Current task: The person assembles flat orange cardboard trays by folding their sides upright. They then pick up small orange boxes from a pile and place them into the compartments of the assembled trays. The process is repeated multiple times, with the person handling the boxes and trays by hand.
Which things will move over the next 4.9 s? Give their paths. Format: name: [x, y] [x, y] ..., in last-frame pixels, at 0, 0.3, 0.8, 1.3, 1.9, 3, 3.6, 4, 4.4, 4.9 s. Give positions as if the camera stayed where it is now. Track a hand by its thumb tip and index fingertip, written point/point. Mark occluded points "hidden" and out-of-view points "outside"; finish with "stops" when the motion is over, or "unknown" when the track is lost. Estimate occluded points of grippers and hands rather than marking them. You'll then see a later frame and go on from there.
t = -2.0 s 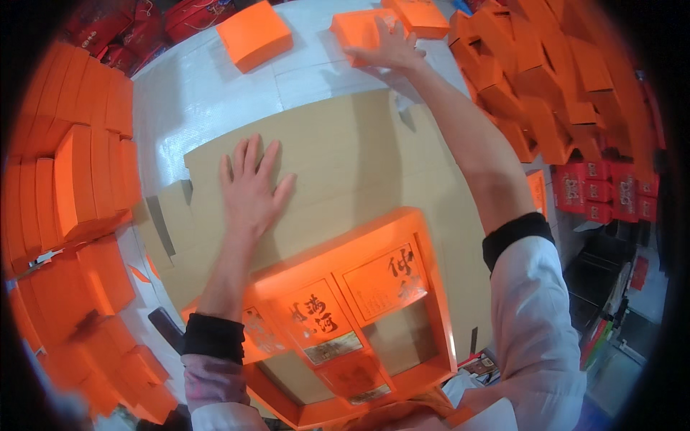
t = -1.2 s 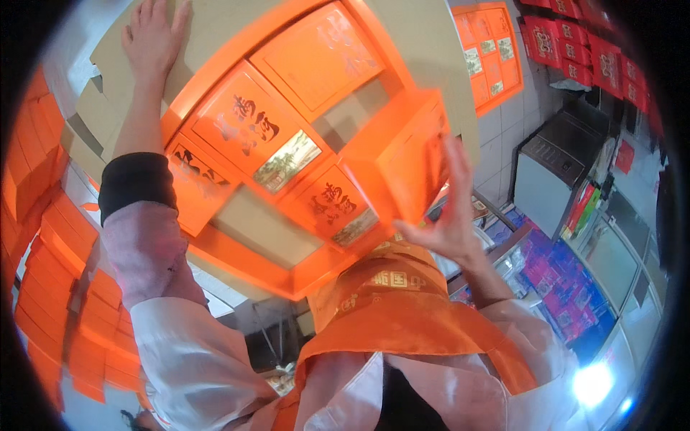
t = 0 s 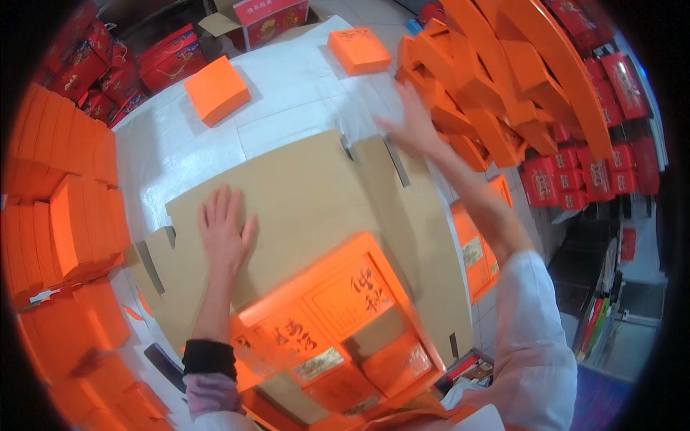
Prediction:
small orange box with calligraphy: [359, 51] [358, 49] [381, 105] outside [310, 417] outside [315, 422] stops
left hand: [249, 218]/[236, 192] [249, 225]/[237, 195] [243, 218]/[227, 190] outside/[264, 430] outside/[281, 418] [331, 411]/[321, 399] [321, 375]/[300, 365] [283, 414]/[272, 402] unknown
right hand: [376, 122]/[396, 83] [356, 63]/[359, 46] [419, 108]/[380, 101] outside/[341, 422] [358, 414]/[356, 400] [362, 382]/[361, 366] [356, 356]/[353, 335] [372, 335]/[373, 314] [170, 419]/[168, 406] [155, 425]/[152, 415]

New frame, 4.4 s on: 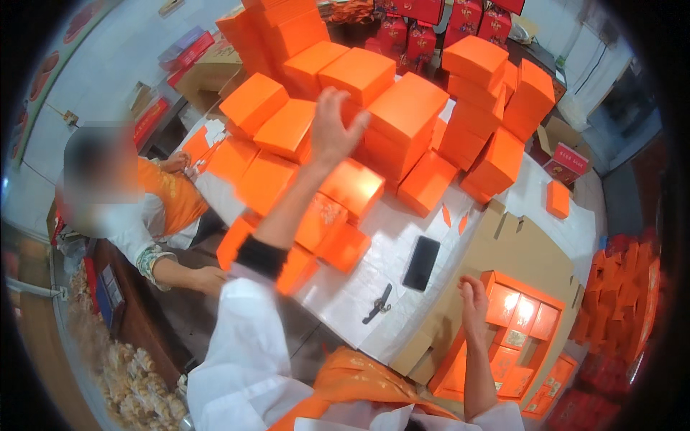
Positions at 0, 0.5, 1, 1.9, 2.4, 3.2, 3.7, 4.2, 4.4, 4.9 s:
small orange box with landscape picture: [282, 5] outside outside [449, 144] [519, 365] [531, 365] [532, 349] stops
small orange box with landscape picture: hidden [288, 12] [293, 11] [458, 195] [459, 337] [456, 334] [452, 335] [455, 340] [468, 338] [485, 340]
left hand: [365, 116]/[345, 93] [282, 8]/[245, 5] [272, 8]/[276, 18] [378, 170]/[387, 166] [434, 342]/[437, 332] [435, 347]/[436, 336] [432, 348]/[432, 337] [436, 354]/[436, 342] [448, 349]/[447, 338] [463, 352]/[461, 338]
right hand: [466, 285]/[463, 279] [459, 276]/[457, 270] [461, 317]/[457, 314] [512, 258]/[509, 232] [524, 383]/[522, 375] [528, 383]/[526, 377] [540, 357]/[535, 353] [525, 368]/[540, 357] [525, 367]/[540, 358] [478, 368]/[490, 357]

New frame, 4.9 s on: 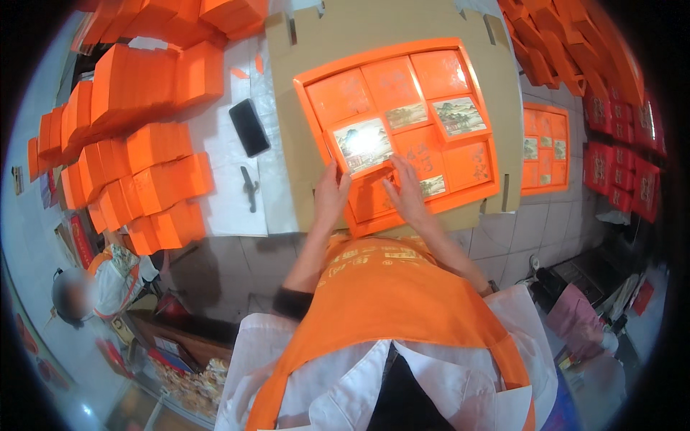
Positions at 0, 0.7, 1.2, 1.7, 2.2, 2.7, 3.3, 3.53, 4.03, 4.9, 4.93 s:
orange tray packed with small boxes: [403, 129] [403, 129] [403, 129] [403, 129] [411, 130] [456, 157] [569, 186] [565, 187] [568, 182] [559, 156] [559, 156]
small orange box with calligraphy: [468, 165] [468, 165] [468, 165] [468, 165] [461, 161] [482, 216] [572, 231] [569, 228] [571, 220] hidden hidden
small orange box with calligraphy: [371, 200] [371, 200] [371, 200] [371, 200] [370, 192] [385, 197] [536, 194] [534, 198] [542, 195] hidden hidden
small orange box with landscape picture: [458, 116] [458, 116] [457, 118] [454, 118] [447, 117] [492, 171] [584, 208] [579, 205] [581, 198] hidden hidden
small orange box with landscape picture: [363, 145] [361, 143] [356, 147] [356, 147] [354, 146] [394, 142] [554, 166] [547, 168] [553, 168] hidden hidden
foldable orange and brown cardboard tray: [383, 32] [383, 32] [383, 32] [383, 32] [383, 32] [383, 32] [383, 32] [383, 32] [383, 32] [402, 118] [403, 119]
left hand: [348, 176]/[338, 161] [362, 159]/[350, 132] [452, 141]/[432, 131] [441, 137]/[425, 116] [329, 167]/[302, 161] [357, 182]/[339, 157] [536, 179]/[533, 159] [530, 184]/[527, 166] [533, 208]/[537, 190] [299, 163]/[289, 167] [299, 162]/[290, 165]
right hand: [386, 181]/[391, 159] [387, 169]/[385, 148] [475, 131]/[487, 127] [475, 131]/[486, 115] [470, 153]/[479, 138] [495, 216]/[496, 207] [574, 237]/[571, 234] [574, 230]/[572, 226] [574, 222]/[577, 217] [539, 148]/[538, 144] [538, 150]/[537, 145]

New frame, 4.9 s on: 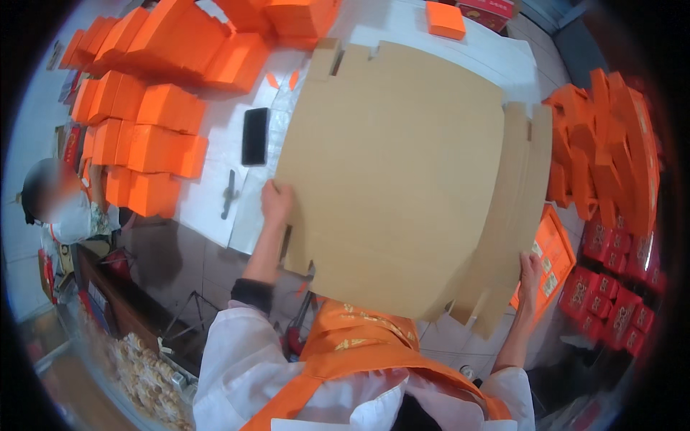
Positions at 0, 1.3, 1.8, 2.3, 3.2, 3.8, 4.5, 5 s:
foldable orange and brown cardboard tray: [401, 183] [432, 210] [424, 209] [422, 223] [418, 233] [418, 229] [416, 231] [414, 225]
left hand: [288, 184]/[278, 184] [367, 222]/[349, 193] [355, 218]/[348, 194] [315, 273]/[333, 262] [363, 275]/[363, 261] [363, 274]/[383, 274] [341, 282]/[372, 287] [338, 285]/[367, 297]
right hand: [521, 254]/[522, 250] [491, 257]/[506, 243] [486, 256]/[506, 242] [491, 259]/[507, 241] [485, 302]/[482, 289] [461, 292]/[447, 285] [460, 290]/[446, 278] [461, 288]/[447, 277]

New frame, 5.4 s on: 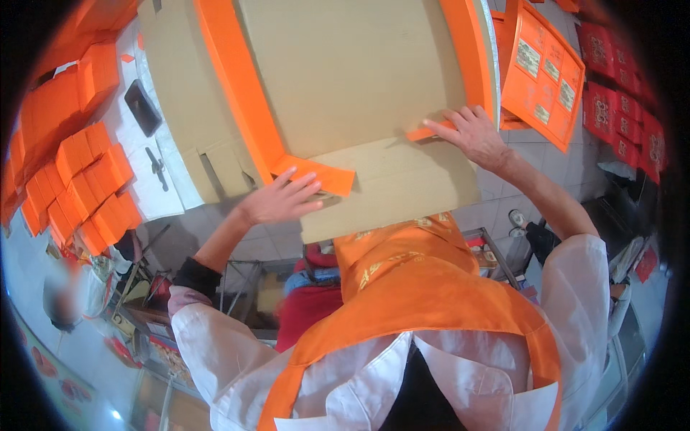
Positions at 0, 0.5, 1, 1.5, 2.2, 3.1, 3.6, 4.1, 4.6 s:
foldable orange and brown cardboard tray: [356, 75] [354, 57] [350, 42] [353, 36] [351, 26] [355, 45] [351, 57] [347, 57] [335, 58]
left hand: [296, 202]/[322, 199] [297, 169]/[302, 153] [294, 140]/[252, 127] [374, 153]/[371, 112] [376, 154]/[376, 104] [361, 159]/[361, 107] [368, 119]/[349, 129] [370, 141]/[356, 118] [372, 173]/[363, 153]
right hand: [456, 131]/[426, 119] [449, 130]/[435, 117] [460, 105]/[476, 107] [436, 94]/[454, 104] [416, 82]/[420, 106] [446, 151]/[434, 116] [442, 150]/[430, 105] [448, 151]/[433, 122] [445, 149]/[439, 131]

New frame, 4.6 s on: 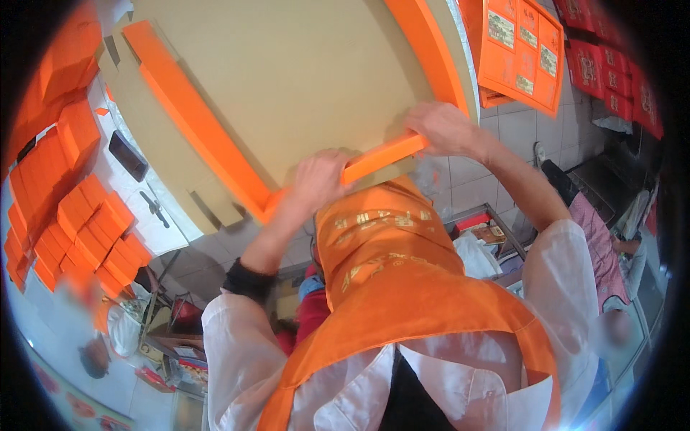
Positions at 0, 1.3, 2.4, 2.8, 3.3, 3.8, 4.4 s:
foldable orange and brown cardboard tray: [296, 75] [294, 101] [320, 117] [314, 113] [306, 133] [305, 140] [307, 130]
left hand: [354, 183]/[342, 164] [188, 98]/[185, 93] [191, 107]/[184, 102] [197, 110]/[185, 106] [200, 112]/[191, 102] [204, 112]/[205, 89] [193, 109]/[181, 93]
right hand: [424, 146]/[415, 128] outside [354, 3]/outside outside/[378, 4] [383, 52]/[360, 18] [383, 34]/[367, 9] [391, 12]/outside

